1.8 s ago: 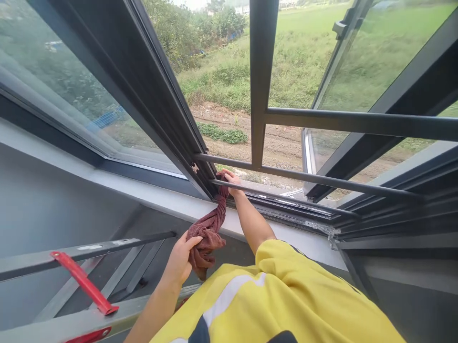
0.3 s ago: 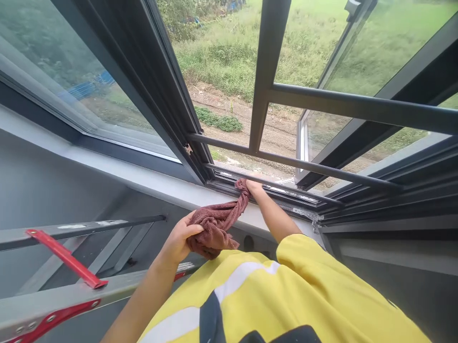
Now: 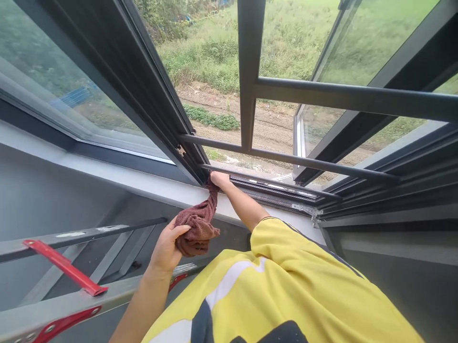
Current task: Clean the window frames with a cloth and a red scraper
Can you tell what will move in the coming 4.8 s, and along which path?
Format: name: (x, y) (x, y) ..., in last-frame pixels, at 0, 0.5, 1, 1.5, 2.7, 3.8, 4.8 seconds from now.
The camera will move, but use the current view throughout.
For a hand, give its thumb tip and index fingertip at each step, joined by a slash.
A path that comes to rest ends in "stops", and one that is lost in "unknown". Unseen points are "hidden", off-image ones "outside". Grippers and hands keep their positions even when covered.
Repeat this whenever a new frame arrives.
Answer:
reddish-brown cloth: (198, 226) (225, 218) (212, 222) (240, 218) (230, 214) (255, 217) (249, 215)
left hand: (191, 224)/(192, 208) (219, 217)/(222, 208) (212, 221)/(214, 210) (234, 221)/(238, 209) (224, 213)/(227, 204) (252, 222)/(258, 210) (247, 213)/(251, 204)

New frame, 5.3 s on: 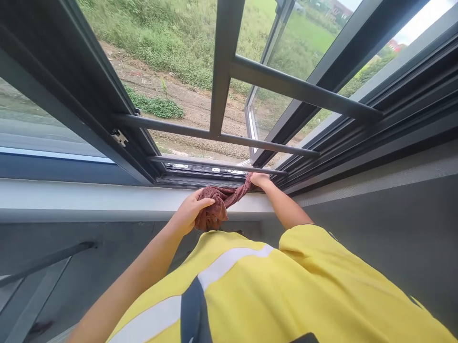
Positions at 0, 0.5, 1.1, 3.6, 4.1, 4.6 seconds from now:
reddish-brown cloth: (217, 204) (217, 201) (222, 202) (230, 202) (225, 202) (225, 205)
left hand: (217, 200)/(217, 193) (221, 200)/(222, 192) (229, 198)/(227, 191) (239, 202)/(238, 195) (237, 204)/(235, 196) (238, 207)/(236, 200)

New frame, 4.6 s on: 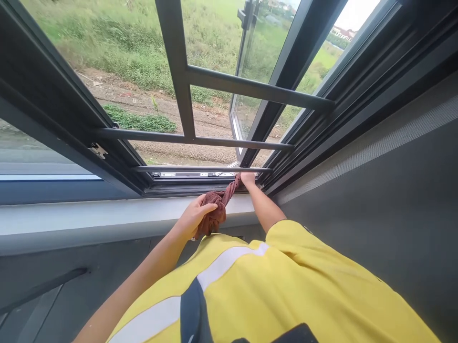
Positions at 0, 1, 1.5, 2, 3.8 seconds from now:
reddish-brown cloth: (215, 208) (215, 202) (206, 196) (211, 201) (214, 180)
left hand: (221, 205)/(221, 199) (223, 200)/(220, 196) (214, 191)/(211, 187) (220, 194)/(217, 191) (219, 177)/(216, 170)
right hand: (242, 172)/(242, 173) (239, 162)/(238, 162) (241, 155)/(250, 154) (237, 166)/(244, 163) (250, 120)/(255, 111)

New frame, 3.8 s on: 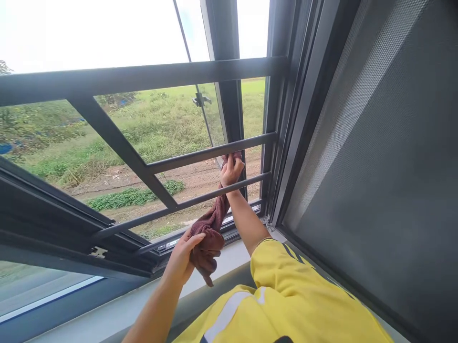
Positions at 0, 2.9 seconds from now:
left hand: (207, 234)/(207, 226) (200, 241)/(199, 228)
right hand: (227, 164)/(229, 155) (216, 191)/(213, 191)

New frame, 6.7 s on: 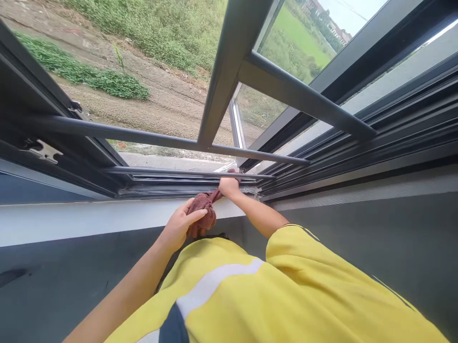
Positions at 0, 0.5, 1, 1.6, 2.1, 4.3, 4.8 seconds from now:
reddish-brown cloth: (203, 209) (216, 207) (187, 214) (165, 227) (179, 231) (188, 224) (161, 237)
left hand: (210, 208)/(209, 200) (218, 207)/(218, 200) (196, 207)/(194, 200) (167, 230)/(164, 216) (177, 224)/(175, 214) (189, 229)/(187, 219) (173, 237)/(169, 230)
right hand: (225, 183)/(224, 182) (247, 179)/(245, 178) (196, 186)/(192, 179) (181, 186)/(180, 176) unknown

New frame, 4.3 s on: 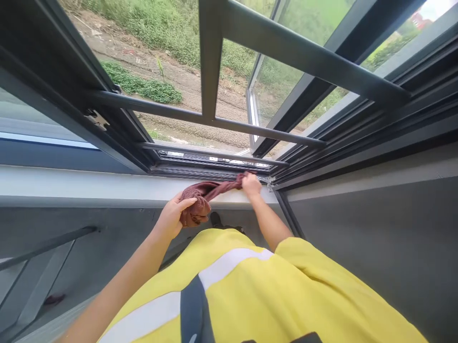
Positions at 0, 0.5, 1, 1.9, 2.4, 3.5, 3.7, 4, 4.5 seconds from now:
reddish-brown cloth: (201, 200) (178, 207) (171, 221) (163, 223) stops
left hand: (197, 199)/(198, 193) (185, 204)/(183, 199) (161, 220)/(163, 213) (152, 226)/(153, 217) (147, 229)/(150, 219) (144, 224)/(147, 215) stops
right hand: (244, 177)/(245, 176) (181, 174)/(182, 174) (180, 171)/(184, 171) (168, 174)/(168, 171) (166, 173)/(165, 167) (158, 175)/(159, 174) (157, 181)/(157, 180) (161, 175)/(159, 172) (155, 177)/(159, 177)

